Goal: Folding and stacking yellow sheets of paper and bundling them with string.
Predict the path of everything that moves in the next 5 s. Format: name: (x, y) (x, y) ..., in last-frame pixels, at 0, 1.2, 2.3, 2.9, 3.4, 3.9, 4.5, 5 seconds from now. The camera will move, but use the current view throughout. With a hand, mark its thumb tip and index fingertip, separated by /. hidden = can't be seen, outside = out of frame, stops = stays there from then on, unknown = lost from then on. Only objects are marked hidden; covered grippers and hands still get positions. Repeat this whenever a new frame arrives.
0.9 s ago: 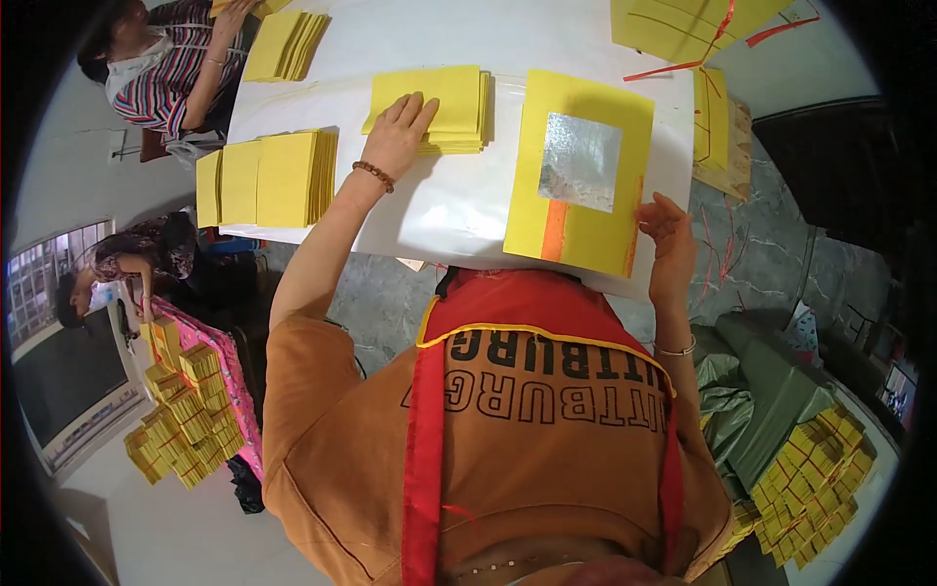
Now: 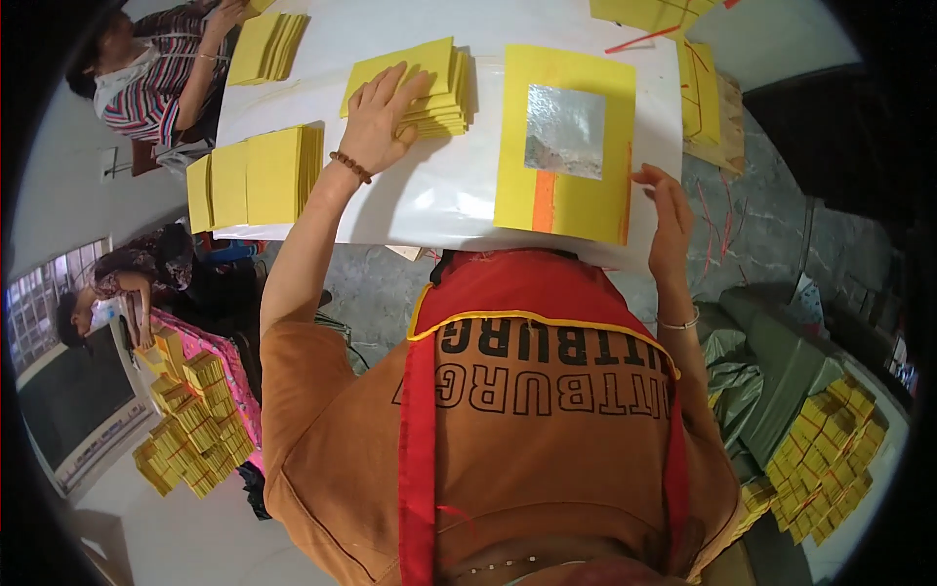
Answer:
yellow paper sheet with silver foil square: (567, 141) (562, 149) (567, 187) (571, 156) stops
left hand: (409, 125)/(422, 75) (535, 184)/(536, 186) (501, 191)/(536, 185) (521, 158)/(518, 155) (520, 150)/(514, 132) (558, 191)/(576, 132) (563, 237)/(589, 182) (565, 202)/(588, 160)
right hand: (661, 184)/(641, 169) (638, 179)/(620, 173) (610, 211)/(608, 185) (607, 191)/(603, 165) (609, 178)/(615, 148) (610, 178)/(616, 148) (571, 240)/(592, 188) (644, 192)/(630, 171)

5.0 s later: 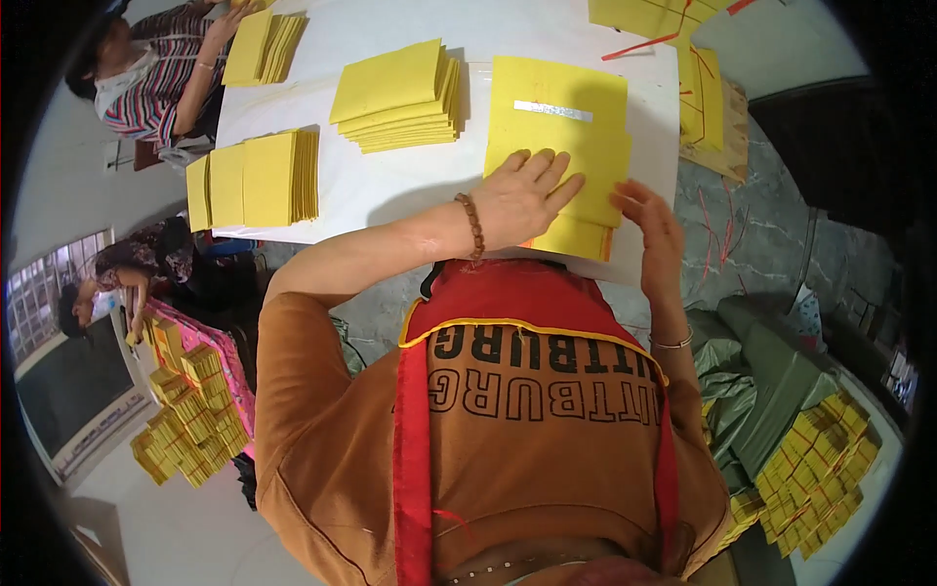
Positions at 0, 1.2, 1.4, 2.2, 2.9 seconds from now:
stack of folded yellow papers: (395, 97) (408, 106) (416, 103) (423, 108) (487, 125)
yellow paper sheet with silver foil square: (556, 170) (412, 88) (420, 86) (421, 95) (484, 117)
left hand: (551, 215)/(576, 173) (387, 93)/(368, 74) (394, 93)/(372, 94) (391, 99)/(367, 93) (464, 128)/(433, 119)
right hand: (632, 208)/(619, 185) (432, 81)/(467, 70) (449, 85)/(476, 84) (455, 57)/(493, 22) (687, 139)/(653, 133)

